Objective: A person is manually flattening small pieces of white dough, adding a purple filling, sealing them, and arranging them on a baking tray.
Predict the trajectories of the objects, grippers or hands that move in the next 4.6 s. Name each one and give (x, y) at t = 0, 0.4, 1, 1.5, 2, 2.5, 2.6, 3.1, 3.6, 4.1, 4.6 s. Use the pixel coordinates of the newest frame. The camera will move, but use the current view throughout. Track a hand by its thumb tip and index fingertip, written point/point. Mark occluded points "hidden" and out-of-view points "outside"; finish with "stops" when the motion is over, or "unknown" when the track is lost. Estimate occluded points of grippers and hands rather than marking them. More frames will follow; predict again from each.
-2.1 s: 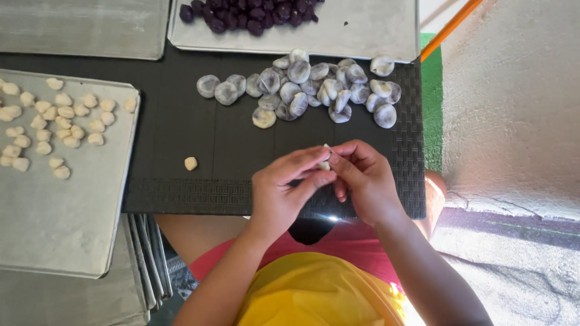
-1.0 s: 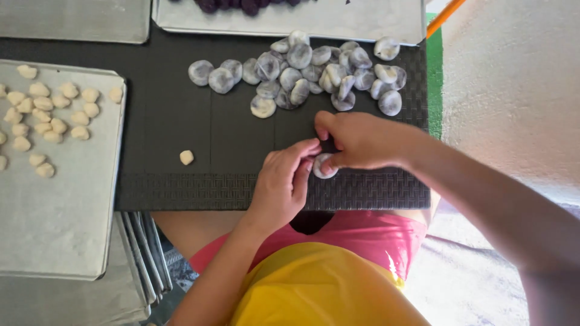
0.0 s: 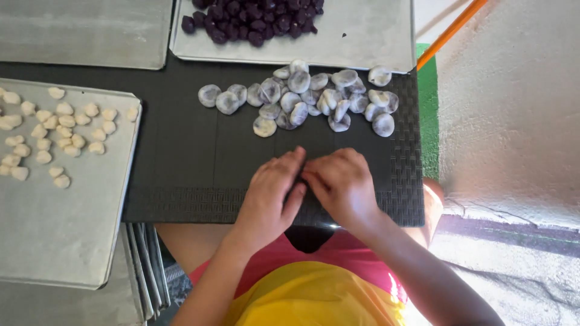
white dough piece: (280, 176) (313, 177) stops
left hand: (304, 186)/(303, 152) (321, 214)/(310, 168) (318, 207)/(308, 172) (314, 204)/(306, 171) (314, 202)/(306, 170) stops
right hand: (306, 173)/(306, 165) (316, 186)/(315, 165) (306, 18)/(321, 9) (310, 12)/(319, 8) (350, 12)/(337, 18) (302, 28)/(313, 20) (294, 23)/(305, 22) (330, 14)/(336, 6) (306, 23)/(315, 22) (330, 39)/(331, 43) outside

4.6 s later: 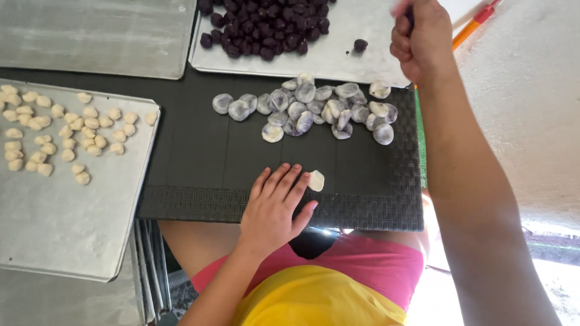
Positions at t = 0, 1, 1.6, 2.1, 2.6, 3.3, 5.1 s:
white dough piece: (315, 181) (314, 179) (313, 182) (326, 171) (321, 179) (322, 186) hidden
purple filling ball: (409, 15) (333, 162) hidden hidden hidden hidden hidden
bunch of small white dough pieces: (60, 129) (60, 129) (60, 129) (60, 129) (60, 129) (60, 129) (51, 143)
left hand: (313, 202)/(308, 175) (312, 177)/(309, 168) (308, 187)/(306, 180) (330, 181)/(324, 163) (322, 179)/(313, 173) (316, 195)/(303, 174) unknown
right hand: (407, 6)/(401, 15) (333, 172)/(327, 149) (308, 186)/(311, 175) (328, 174)/(326, 171) (326, 180)/(324, 161) (319, 191)/(321, 162) (33, 189)/outside

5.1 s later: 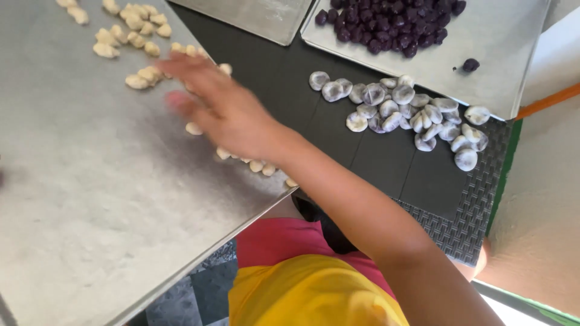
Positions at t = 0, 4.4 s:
bunch of small white dough pieces: (168, 72) (254, 87)
right hand: (173, 105)/(157, 71) (466, 63)/(462, 54)

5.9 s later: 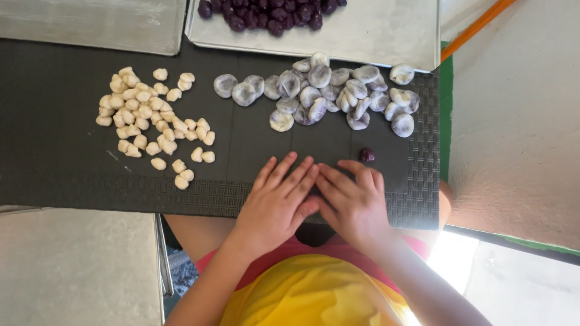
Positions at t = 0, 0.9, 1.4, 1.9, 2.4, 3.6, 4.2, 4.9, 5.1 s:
purple filling ball: (367, 156) (318, 176) (330, 189) hidden hidden hidden hidden hidden hidden
white dough piece: hidden (315, 172) (322, 183) (327, 173) (327, 176) hidden (367, 25) stops
white dough piece: hidden hidden hidden hidden hidden (174, 168) (336, 165) (326, 174) (326, 174)
left hand: (319, 204)/(316, 166) (313, 171)/(310, 170) (320, 189)/(322, 176) (343, 185)/(338, 161) (327, 178)/(328, 160) (175, 178)/(175, 166) (254, 161)/(266, 145) (325, 194)/(324, 162) (322, 191)/(320, 165)
right hand: (314, 192)/(314, 174) (316, 186)/(319, 178) (320, 197)/(330, 167) (338, 173)/(332, 165) (333, 177)/(334, 156) (378, 73)/(375, 64) (337, 170)/(334, 151) (345, 85)/(338, 54) outside

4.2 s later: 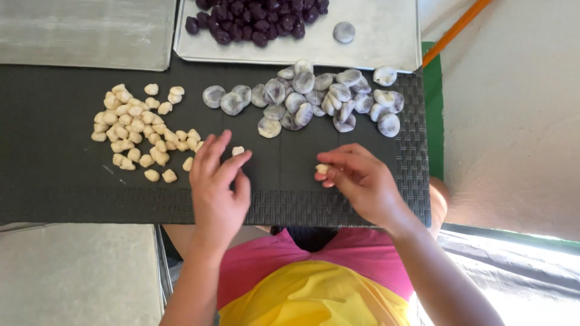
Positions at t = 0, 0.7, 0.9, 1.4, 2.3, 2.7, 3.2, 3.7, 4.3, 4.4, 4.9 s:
white dough piece: (322, 169) (314, 179) (314, 179) (314, 179) (311, 183) (332, 181) (318, 181) (321, 187) (321, 187) (325, 190) (356, 29)
white dough piece: (237, 151) (237, 151) (237, 151) (237, 151) (237, 151) (237, 151) (237, 151) (237, 151) (237, 158) (237, 159) (307, 179)
purple filling ball: hidden hidden hidden outside (324, 119) (332, 183) hidden hidden hidden hidden hidden
left hand: (242, 170)/(252, 154) (312, 198)/(310, 167) (309, 196)/(306, 171) (311, 201)/(311, 172) (307, 189)/(307, 176) (333, 197)/(326, 175) (323, 192)/(321, 188) (323, 196)/(311, 164) (236, 163)/(241, 151) (241, 165)/(244, 154) (306, 183)/(296, 153)
right hand: (323, 174)/(319, 156) (326, 92)/(317, 63) (300, 10)/outside (306, 9)/(304, 3) (309, 188)/(312, 176) (332, 185)/(333, 171) (329, 180)/(324, 173) (321, 188)/(323, 159) (320, 193)/(315, 177) (326, 191)/(318, 175) (308, 177)/(309, 166)

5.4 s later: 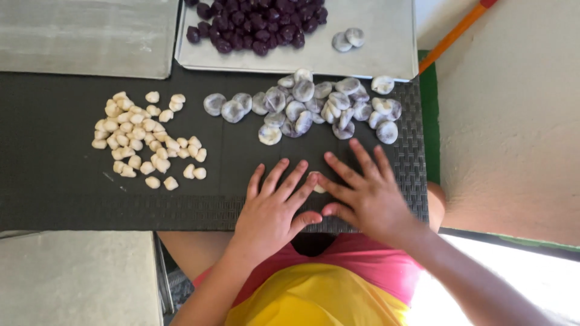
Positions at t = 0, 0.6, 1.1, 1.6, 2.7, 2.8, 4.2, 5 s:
white dough piece: (317, 182) (316, 184) (319, 180) (321, 195) (323, 187) (320, 190) (362, 39) (362, 39)
white dough piece: hidden hidden hidden hidden hidden hidden (296, 175) (311, 182)
purple filling ball: hidden (301, 25) (319, 188) (321, 201) hidden hidden hidden hidden
left hand: (322, 222)/(318, 177) (319, 219)/(318, 182) (315, 180)/(315, 175) (312, 195)/(312, 184) (323, 189)/(317, 177) (321, 191)/(317, 177) (287, 174)/(284, 162) (315, 202)/(307, 167)
right hand: (321, 211)/(317, 176) (307, 37)/(297, 25) (323, 198)/(321, 189) (315, 209)/(319, 174) (326, 188)/(328, 167) (325, 187)/(326, 172) (313, 175)/(305, 150) (318, 193)/(306, 162)

